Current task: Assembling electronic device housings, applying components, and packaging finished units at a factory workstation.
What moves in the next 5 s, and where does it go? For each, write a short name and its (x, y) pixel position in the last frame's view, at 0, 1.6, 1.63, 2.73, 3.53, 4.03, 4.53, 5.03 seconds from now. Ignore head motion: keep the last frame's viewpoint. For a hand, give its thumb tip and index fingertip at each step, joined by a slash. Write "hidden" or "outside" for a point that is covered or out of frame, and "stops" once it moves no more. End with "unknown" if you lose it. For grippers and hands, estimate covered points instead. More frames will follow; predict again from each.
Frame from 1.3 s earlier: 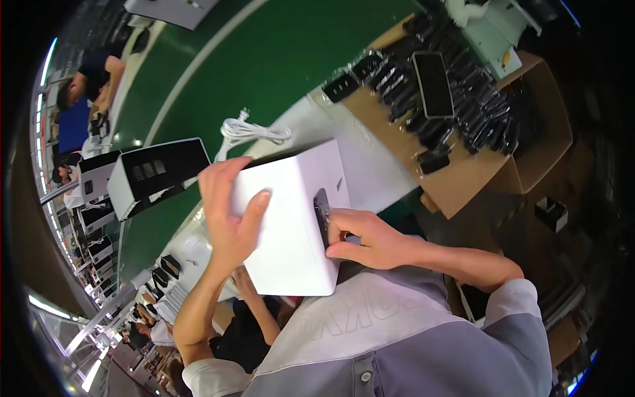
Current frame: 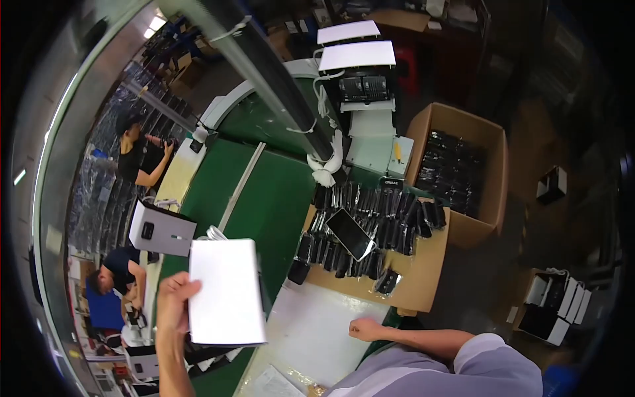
white appliance housing: (227, 292) (156, 258) stops
white appliance housing: (186, 322) (186, 322) (186, 322) (232, 379) (296, 343) (286, 348) stops
white panel with patterned grille: (273, 385) (273, 385) (273, 385) (273, 385) (273, 385) (293, 393) (255, 388) (289, 336)
left hand: (200, 283)/(201, 285) (229, 323)/(215, 304) (217, 337)/(201, 317) (197, 346)/(198, 332) (266, 311)/(267, 307) (305, 391)/(297, 396) outside (233, 353)/(217, 346)
right hand: (351, 334)/(352, 332) (355, 322)/(356, 325) (355, 321)/(356, 324) (308, 326)/(296, 321) (364, 305)/(351, 294) (349, 304)/(342, 296) (281, 353)/(258, 334) (340, 339)/(336, 328)

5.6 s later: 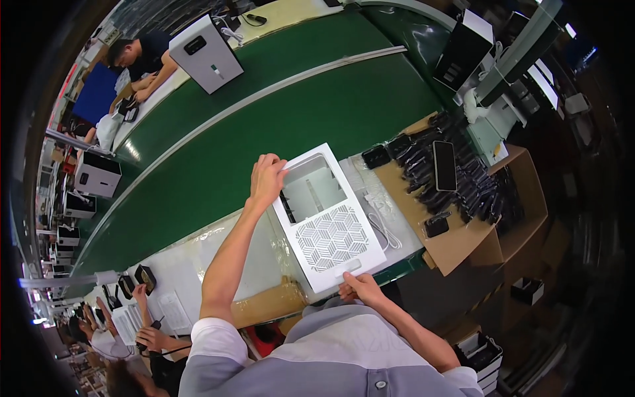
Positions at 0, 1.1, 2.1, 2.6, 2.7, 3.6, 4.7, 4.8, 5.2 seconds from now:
white appliance housing: (325, 218) (325, 221) (335, 216) (340, 217) (335, 218) (305, 198) (301, 187) stops
white panel with patterned grille: (326, 218) (325, 223) (311, 215) (305, 218) (302, 220) hidden hidden hidden hidden
black OWAAE display plate: (436, 226) (436, 226) (436, 226) (436, 226) (436, 226) (464, 253) (447, 263) (447, 264) (432, 262)
left hand: (286, 171)/(285, 160) (304, 172)/(297, 165) (282, 176)/(281, 153) (343, 279)/(343, 268) (340, 275)/(340, 265) (252, 164)/(250, 154) (405, 258)/(401, 254) (410, 257)/(407, 253) (411, 255)/(406, 254)
right hand: (345, 272)/(341, 289) (336, 279)/(340, 274) (307, 287)/(300, 257) (440, 249)/(444, 242) (441, 237)/(446, 232) (455, 257)/(450, 265) (457, 255)/(453, 253) (456, 255)/(452, 254) (443, 258)/(442, 260)

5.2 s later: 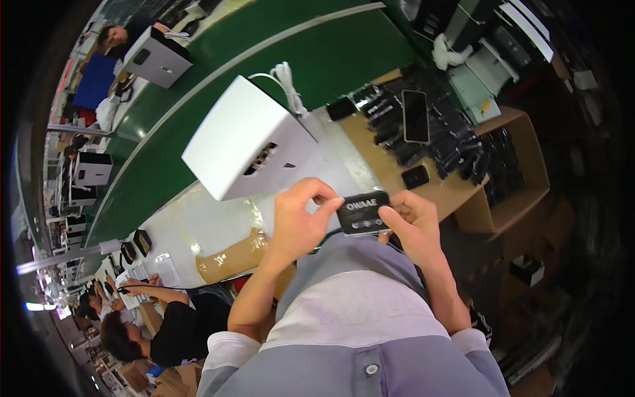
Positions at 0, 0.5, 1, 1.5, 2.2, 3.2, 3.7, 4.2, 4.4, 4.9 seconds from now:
black OWAAE display plate: (364, 212) (365, 221) (362, 209) (377, 214) (365, 221) (358, 219) (350, 221) (364, 213) (361, 213) (350, 231)
left hand: (343, 203)/(338, 202) (343, 212)/(338, 209) (334, 204)/(328, 205) (331, 222)/(331, 217) (345, 244)/(339, 232) (334, 239)/(330, 234) (321, 230)/(314, 227) (310, 219)/(302, 214) (320, 214)/(315, 209) (334, 210)/(345, 206)
right hand: (386, 212)/(386, 214) (388, 210)/(393, 216) (386, 194)/(382, 197) (397, 198)/(383, 197) (399, 209)/(388, 195) (388, 213)/(383, 204) (379, 217)/(373, 210) (386, 209)/(382, 206) (385, 207)/(382, 208) (374, 216)/(372, 213)

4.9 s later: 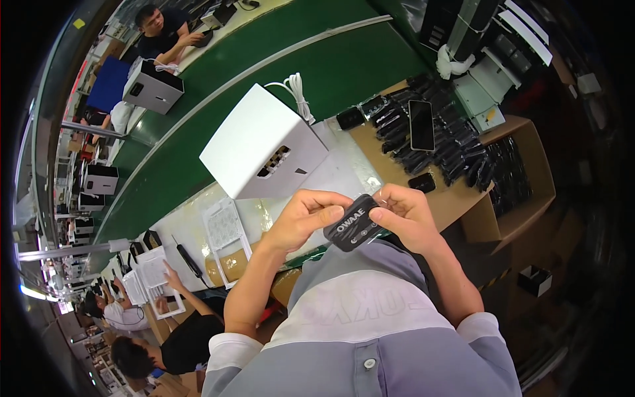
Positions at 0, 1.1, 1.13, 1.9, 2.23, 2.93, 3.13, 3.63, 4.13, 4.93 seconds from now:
white appliance housing: (263, 144) (263, 144) (263, 144) (263, 144) (263, 144) (263, 144) (263, 144) (263, 144) (263, 144) (262, 168)
black OWAAE display plate: (353, 222) (351, 231) (352, 232) (357, 233) (351, 217) (342, 208) (340, 206) (339, 205) (330, 196) (325, 170)
left hand: (338, 204)/(349, 202) (340, 222)/(349, 219) (340, 222)/(348, 219) (350, 218)/(349, 220) (346, 207)/(347, 208) (334, 197)/(334, 200) (333, 195)/(333, 199) (337, 194)/(337, 201) (274, 176)/(269, 164) (227, 145)/(235, 150)
right hand: (376, 210)/(374, 208) (371, 223)/(370, 214) (371, 223)/(369, 214) (367, 213)/(365, 207) (376, 205)/(376, 202) (358, 211)/(367, 217) (353, 213)/(361, 215) (350, 211)/(349, 209) (337, 195)/(337, 203) (334, 163)/(335, 170)

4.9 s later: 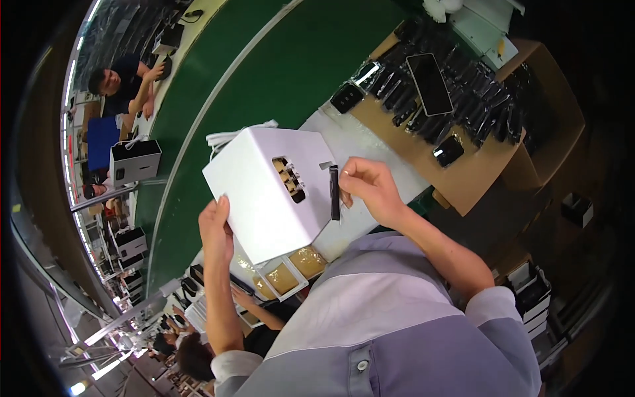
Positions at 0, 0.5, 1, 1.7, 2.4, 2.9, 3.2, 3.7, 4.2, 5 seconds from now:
white appliance housing: (271, 192) (272, 195) (272, 197) (268, 198) (266, 194) (271, 196) (279, 188) (247, 140) outside (202, 17)
black OWAAE display plate: (334, 193) (301, 182) (292, 181) (294, 180) (297, 177) (297, 182) (299, 175) (291, 135) outside hidden
left hand: (223, 195)/(234, 192) (230, 186)/(216, 173) (233, 185)/(216, 173) (239, 188)/(216, 171) (240, 183)/(220, 168) (234, 186)/(217, 174) (231, 201)/(229, 192) (219, 127)/(226, 132) outside (270, 63)/(264, 54)
right hand: (342, 182)/(346, 189) (301, 169)/(309, 176) (292, 171)/(303, 174) (287, 176)/(301, 176) (301, 187)/(311, 183) (324, 184)/(328, 181) (373, 208)/(375, 203) (373, 172)/(373, 179) (372, 178)/(375, 186) (383, 172)/(387, 181)

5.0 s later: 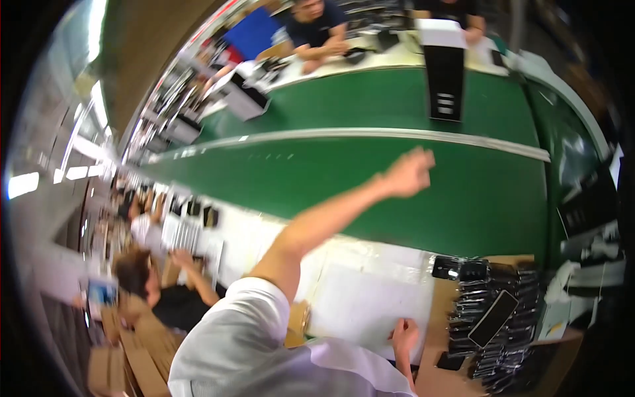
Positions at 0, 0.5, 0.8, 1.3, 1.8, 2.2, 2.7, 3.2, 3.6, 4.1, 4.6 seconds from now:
white appliance housing: (587, 203) (587, 203) (587, 203) (598, 191) (556, 167) (409, 267) (352, 321) (358, 282) (354, 297) (350, 303) (350, 303)
white panel with patterned grille: (270, 283) (270, 283) (270, 283) (270, 283) (270, 283) (270, 283) (270, 283) (270, 283) (270, 283) (268, 283) (304, 310)
left hand: (426, 175)/(430, 161) (321, 296)/(324, 294) (482, 232)/(482, 232) (599, 145)/(593, 141) (575, 99)/(566, 96) (394, 196)/(347, 211) (316, 314)/(301, 298) (331, 347)/(321, 339) (335, 355)/(333, 351) (281, 296)/(275, 294) (251, 299)/(241, 288)
right hand: (402, 320)/(398, 327) (397, 311)/(391, 318) (400, 313)/(393, 320) (380, 315)/(379, 316) (382, 315)/(380, 317) (472, 272)/(433, 255) (452, 274)/(440, 265) (443, 255)/(425, 254) (426, 276)/(428, 265) (413, 289)/(419, 271) (368, 338)/(388, 317)

